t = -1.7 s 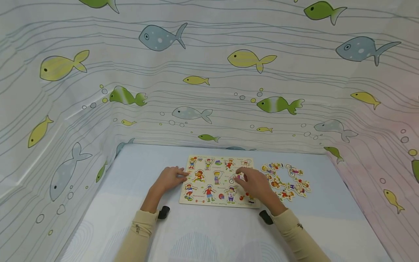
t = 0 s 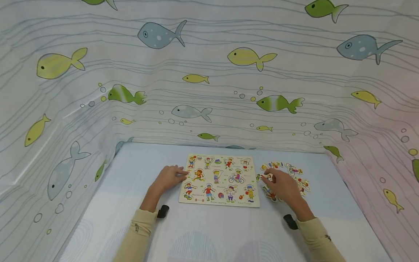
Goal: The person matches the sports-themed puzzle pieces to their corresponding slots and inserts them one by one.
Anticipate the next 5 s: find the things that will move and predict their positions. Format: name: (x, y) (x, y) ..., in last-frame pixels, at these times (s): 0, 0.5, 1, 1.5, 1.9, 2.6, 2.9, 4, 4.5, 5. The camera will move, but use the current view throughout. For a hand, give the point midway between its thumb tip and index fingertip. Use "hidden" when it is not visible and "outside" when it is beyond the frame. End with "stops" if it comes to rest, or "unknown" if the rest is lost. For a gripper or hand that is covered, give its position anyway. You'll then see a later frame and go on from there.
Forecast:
red soccer player puzzle piece: (285, 194) (285, 194) (285, 194) (285, 194) (285, 194) (284, 194) (284, 195) (283, 191) (276, 184) (265, 178)
right hand: (260, 178) (270, 180) (278, 184) (283, 190) (285, 195) (286, 196) (287, 196) (283, 190) (274, 184) (263, 179)

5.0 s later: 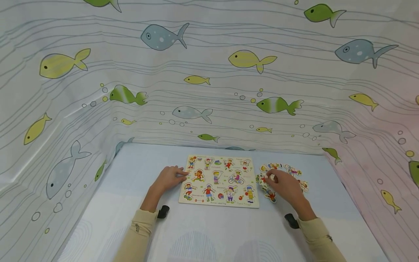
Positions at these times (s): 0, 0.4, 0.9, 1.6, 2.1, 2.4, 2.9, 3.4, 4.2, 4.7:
red soccer player puzzle piece: (265, 179) (258, 175) (250, 172) (241, 164) (232, 163) (230, 164) stops
right hand: (263, 179) (256, 175) (250, 170) (240, 164) (232, 162) (229, 162) (226, 163) (225, 163) (225, 164) (229, 163)

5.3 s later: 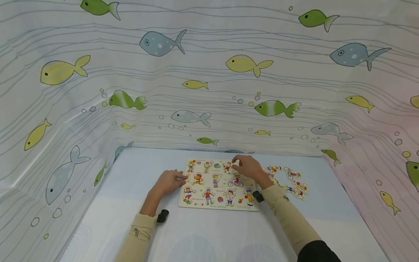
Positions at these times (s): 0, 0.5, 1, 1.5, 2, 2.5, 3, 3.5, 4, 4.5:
right hand: (229, 166) (230, 167) (233, 168) (239, 171) (244, 173) (250, 175) (259, 177) (268, 178) (279, 179) (288, 181)

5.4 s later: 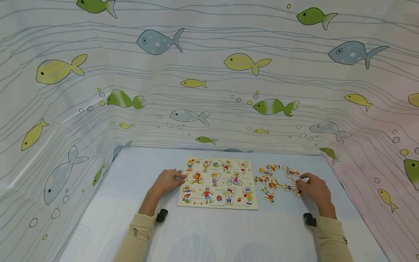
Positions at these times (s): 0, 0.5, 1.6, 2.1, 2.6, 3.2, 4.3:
puzzle piece of child in red and white: (299, 183) (299, 183) (300, 181) (295, 177) (287, 174) (278, 172) (260, 168)
right hand: (297, 182) (298, 186) (299, 183) (293, 179) (285, 175) (274, 174) (256, 168)

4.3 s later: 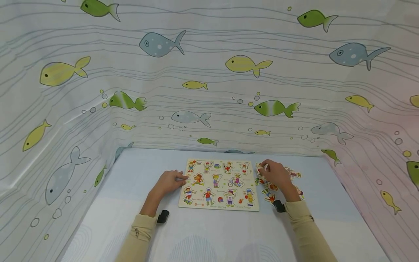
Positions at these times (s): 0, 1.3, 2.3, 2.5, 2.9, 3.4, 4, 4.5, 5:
puzzle piece of child in red and white: (261, 169) (247, 168) stops
right hand: (257, 169) (243, 168) (241, 170) (241, 170) (241, 170) (241, 169) (245, 168) (248, 169) (251, 171)

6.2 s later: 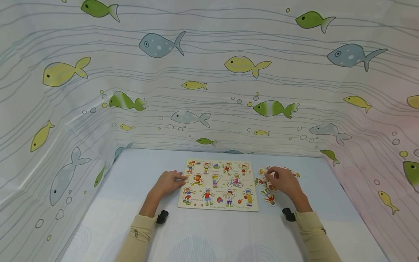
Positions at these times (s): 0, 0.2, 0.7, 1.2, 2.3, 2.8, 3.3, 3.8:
right hand: (263, 176) (265, 178) (270, 180) (271, 184) (273, 187) stops

